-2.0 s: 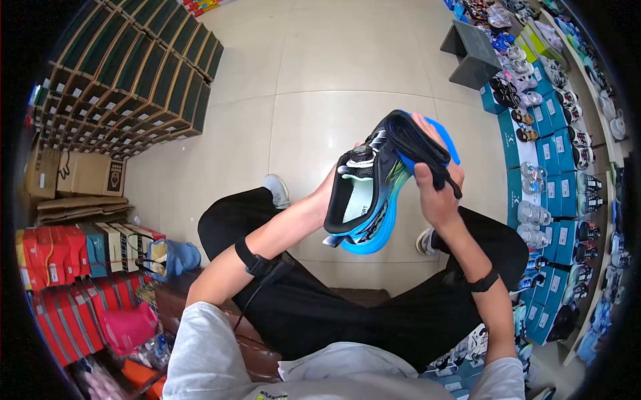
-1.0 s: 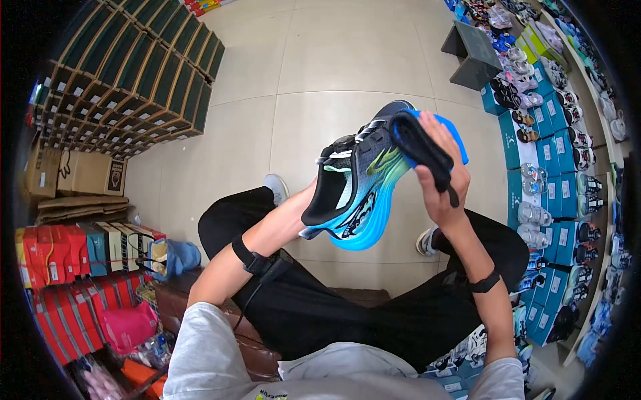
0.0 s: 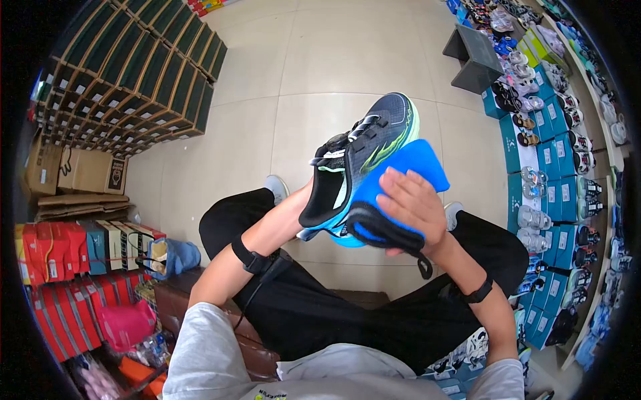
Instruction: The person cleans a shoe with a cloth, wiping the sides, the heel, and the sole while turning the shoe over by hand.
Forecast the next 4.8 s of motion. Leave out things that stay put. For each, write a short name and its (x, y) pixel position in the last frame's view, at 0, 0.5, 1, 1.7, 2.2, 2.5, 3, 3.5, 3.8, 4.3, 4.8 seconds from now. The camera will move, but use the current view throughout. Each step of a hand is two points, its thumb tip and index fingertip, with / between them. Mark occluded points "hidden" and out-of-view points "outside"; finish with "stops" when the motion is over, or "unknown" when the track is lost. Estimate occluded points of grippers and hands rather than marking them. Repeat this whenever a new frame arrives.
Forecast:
dark gray sneaker with blue-green sole: (361, 163) (364, 173) (368, 161) (378, 185) (376, 196) (380, 183) (378, 202) (385, 193) (374, 198) (384, 165) (373, 160)
folded blue cloth with black trim: (396, 197) (435, 147) (392, 209) (435, 142) (415, 161) (395, 189) (409, 176) (442, 138) (408, 172) (371, 227) (398, 201)
left hand: (351, 155)/(368, 165) (355, 135)/(377, 147) (357, 129)/(385, 138) (372, 139)/(388, 146) (370, 142)/(379, 153) (368, 142)/(372, 161) (377, 146)/(370, 159) (376, 146)/(368, 164) (365, 138)/(365, 160) (361, 133)/(360, 150) (350, 125)/(375, 140)
right hand: (378, 250)/(376, 196) (420, 168)/(434, 124) (377, 263)/(375, 204) (420, 154)/(433, 121) (398, 179)/(402, 142) (375, 231)/(374, 183) (384, 207)/(389, 163) (432, 147)/(438, 121) (383, 205)/(389, 158) (365, 256)/(344, 242) (380, 255)/(377, 203)

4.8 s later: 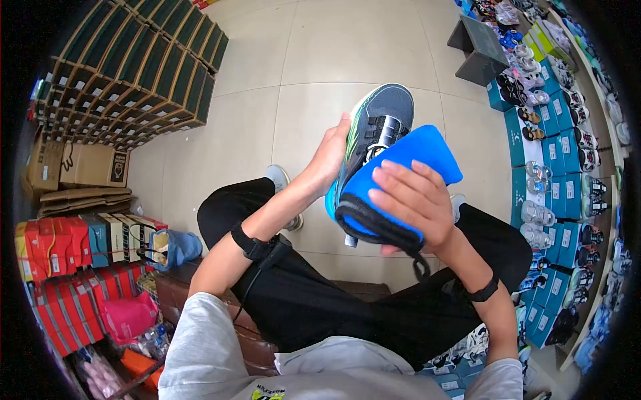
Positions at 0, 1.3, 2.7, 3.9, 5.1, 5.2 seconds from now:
dark gray sneaker with blue-green sole: (373, 148) (367, 182) (371, 190) (370, 189) (375, 178) (376, 177)
folded blue cloth with black trim: (396, 190) (402, 161) (411, 154) (421, 137) (403, 174) (408, 167)
left hand: (348, 113)/(375, 128) (360, 128)/(370, 152) (369, 131)/(381, 151) (363, 131)/(376, 160) (362, 125)/(365, 154) (362, 125)/(366, 154)
right hand: (375, 247)/(373, 192) (390, 194)/(393, 144) (390, 180)/(398, 138) (407, 157)/(414, 120) (383, 219)/(383, 164) (387, 210)/(389, 154)

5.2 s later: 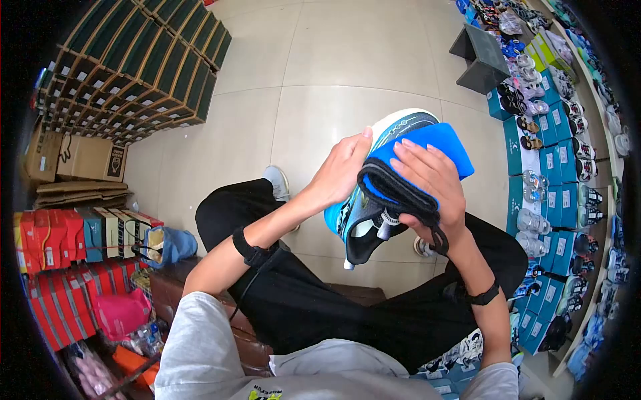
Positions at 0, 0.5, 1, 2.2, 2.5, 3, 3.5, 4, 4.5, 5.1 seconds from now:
dark gray sneaker with blue-green sole: (379, 182) (376, 188) (387, 185) (374, 175) (376, 183) (361, 161) (356, 146) (364, 151) (361, 156) (363, 168)
folded blue cloth with black trim: (414, 174) (424, 160) (452, 135) (422, 176) (454, 138) (394, 199) (371, 231) (371, 238) (395, 196) (404, 179)
left hand: (368, 130)/(370, 159) (368, 128)/(381, 154) (372, 132)/(384, 162) (364, 128)/(386, 148) (373, 135)/(392, 156) (362, 137)/(384, 151) (349, 134)/(368, 137) (353, 135)/(373, 140) (356, 138)/(378, 142) (362, 145)/(377, 154)
right hand: (391, 215)/(395, 161) (404, 196)/(412, 143) (444, 144)/(457, 114) (404, 224)/(407, 160) (447, 154)/(456, 120) (377, 248)/(380, 189) (353, 265)/(341, 246) (362, 263)/(342, 254) (383, 249)/(379, 190) (392, 213)/(398, 159)

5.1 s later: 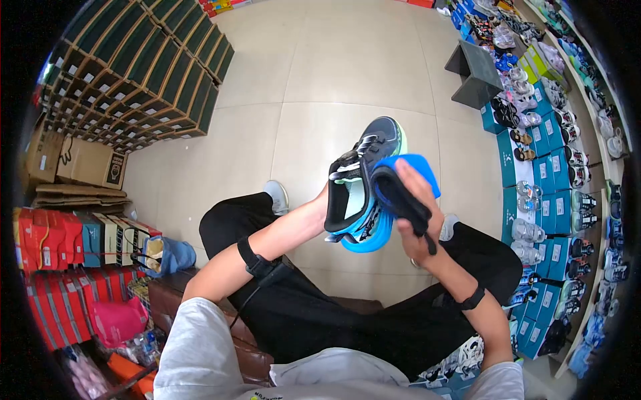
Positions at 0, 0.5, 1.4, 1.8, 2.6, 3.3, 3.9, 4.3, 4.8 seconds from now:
dark gray sneaker with blue-green sole: (366, 182) (365, 164) (372, 172) (368, 150) (383, 175) (376, 164) (382, 169) (379, 161) (373, 184)
folded blue cloth with black trim: (405, 190) (379, 222) (436, 149) (392, 204) (441, 160) (398, 196) (358, 251) (378, 215) (420, 156)
left hand: (364, 161)/(379, 169) (348, 160)/(371, 167) (359, 135)/(389, 148) (349, 136)/(380, 143) (373, 140)/(396, 154) (369, 150)/(395, 168) (362, 152)/(386, 162) (364, 158)/(386, 168) (366, 154)/(386, 160)
right hand: (394, 220)/(399, 172) (366, 255)/(357, 239) (420, 171)/(433, 129) (369, 252)/(373, 202) (416, 184)/(433, 140) (376, 241)/(381, 187) (353, 272)/(329, 262) (361, 267)/(354, 226) (403, 175)/(411, 139)

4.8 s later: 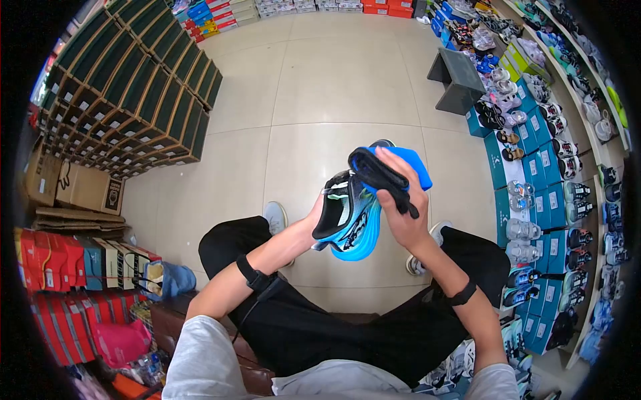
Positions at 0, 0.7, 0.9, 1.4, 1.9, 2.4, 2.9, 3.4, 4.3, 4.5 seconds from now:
dark gray sneaker with blue-green sole: (354, 202) (348, 180) (350, 179) (344, 175) (342, 195) (350, 197) (344, 196) (348, 180) (355, 199) (354, 202)
folded blue cloth with black trim: (391, 173) (355, 218) (351, 232) (351, 237) (383, 185) (400, 169) (379, 192) (358, 226) (406, 159) (402, 165)
left hand: (345, 174)/(364, 178) (336, 177)/(369, 185) (330, 169)/(359, 175) (324, 160)/(352, 165) (331, 166)/(355, 171) (337, 173)/(361, 178) (332, 173)/(353, 179) (333, 172)/(370, 186) (346, 176)/(368, 181) (342, 174)/(365, 179)
right hand: (375, 193)/(381, 158) (339, 261)/(335, 221) (340, 268)/(327, 245) (343, 275)/(327, 251) (366, 217)/(370, 172) (381, 185)/(394, 151) (359, 224)/(370, 179) (339, 275)/(337, 237) (392, 170)/(403, 143) (383, 182)/(397, 149)

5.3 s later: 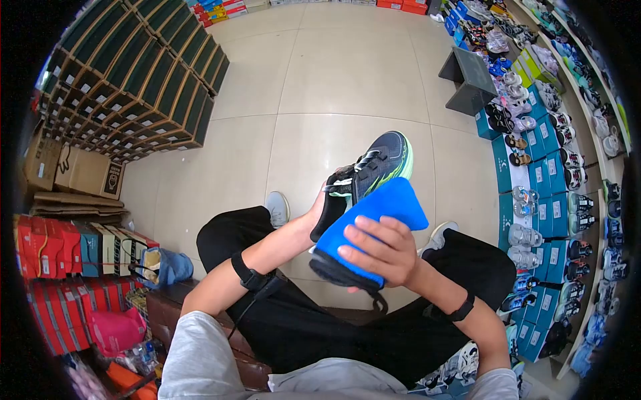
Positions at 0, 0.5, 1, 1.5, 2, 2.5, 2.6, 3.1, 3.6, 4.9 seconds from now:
dark gray sneaker with blue-green sole: (363, 182) (360, 188) (360, 204) (358, 187) (368, 183) (366, 184) (364, 188) (357, 204) (361, 190) (360, 198)
folded blue cloth with black trim: (368, 233) (383, 217) (412, 178) (373, 224) (369, 232) (372, 227) (380, 217) (392, 202) (379, 217) (409, 177)
left hand: (346, 171)/(384, 185) (351, 173)/(381, 195) (360, 176)/(370, 176) (354, 173)/(375, 188) (353, 170)/(386, 191) (353, 172)/(386, 192) (352, 172)/(384, 191) (358, 175)/(372, 193) (354, 174)/(381, 191) (355, 168)/(373, 180)
right hand: (346, 283)/(341, 247) (362, 266)/(363, 220) (388, 209)/(408, 153) (349, 267)/(349, 226) (359, 259)/(340, 251) (360, 254)/(346, 239) (363, 252)/(355, 223) (368, 243)/(377, 191) (359, 263)/(358, 217) (386, 198)/(404, 153)

